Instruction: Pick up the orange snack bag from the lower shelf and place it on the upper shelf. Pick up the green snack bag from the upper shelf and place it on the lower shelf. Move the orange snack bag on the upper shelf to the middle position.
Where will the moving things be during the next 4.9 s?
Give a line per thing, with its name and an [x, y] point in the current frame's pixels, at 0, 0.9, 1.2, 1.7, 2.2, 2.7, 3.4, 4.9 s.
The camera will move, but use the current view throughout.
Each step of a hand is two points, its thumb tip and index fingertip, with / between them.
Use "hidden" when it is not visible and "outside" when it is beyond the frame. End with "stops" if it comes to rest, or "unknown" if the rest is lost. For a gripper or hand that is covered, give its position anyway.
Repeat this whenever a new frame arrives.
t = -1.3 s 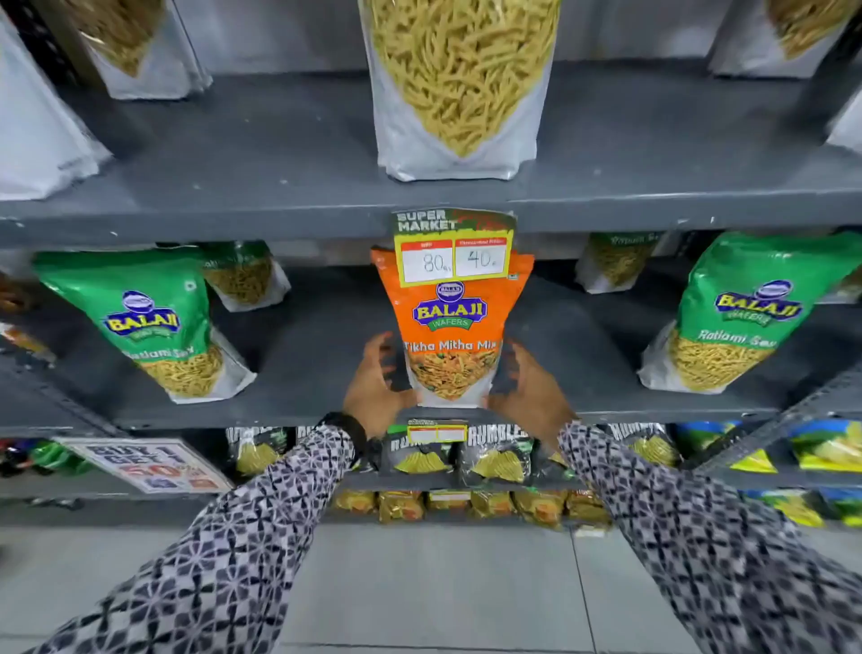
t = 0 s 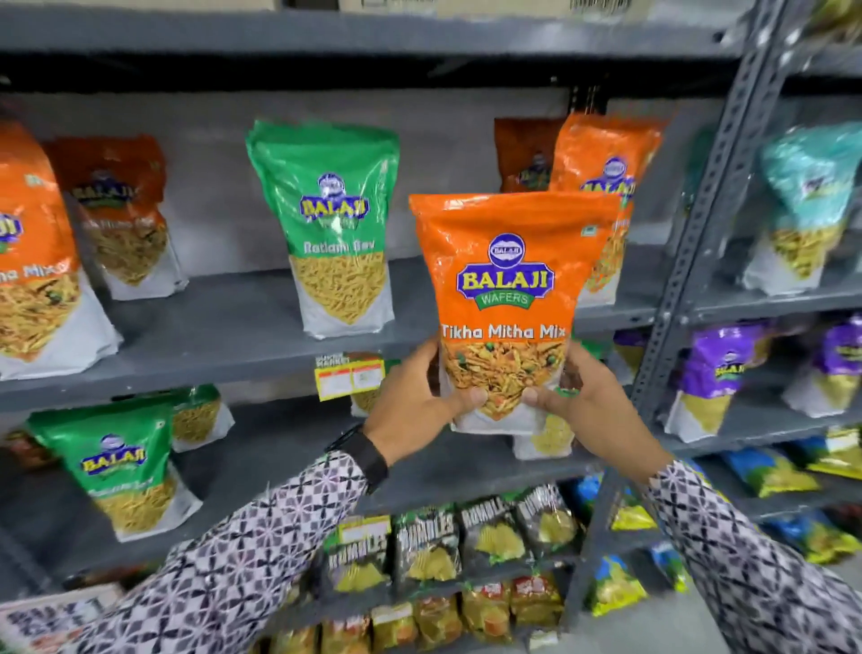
orange Balaji Tikha Mitha Mix bag: [505, 313] [470, 230] [478, 230] [478, 230] [478, 230] [478, 230] [478, 230] [376, 239]
green Balaji Ratlami Sev bag: [334, 229] [334, 229] [334, 229] [339, 235] [333, 289] [362, 438] [357, 431] [348, 428]
left hand: [487, 392]/[465, 346] [459, 285]/[432, 244] [355, 273]/[346, 244] [337, 299]/[308, 262] [314, 380]/[287, 323] [344, 498]/[330, 459] [344, 482]/[328, 446] [364, 296]/[341, 264]
right hand: [524, 393]/[532, 350] [490, 275]/[518, 250] [428, 285]/[438, 262] [350, 301]/[370, 272] [350, 386]/[369, 340] [366, 505]/[383, 457] [372, 473]/[385, 437] [389, 301]/[412, 265]

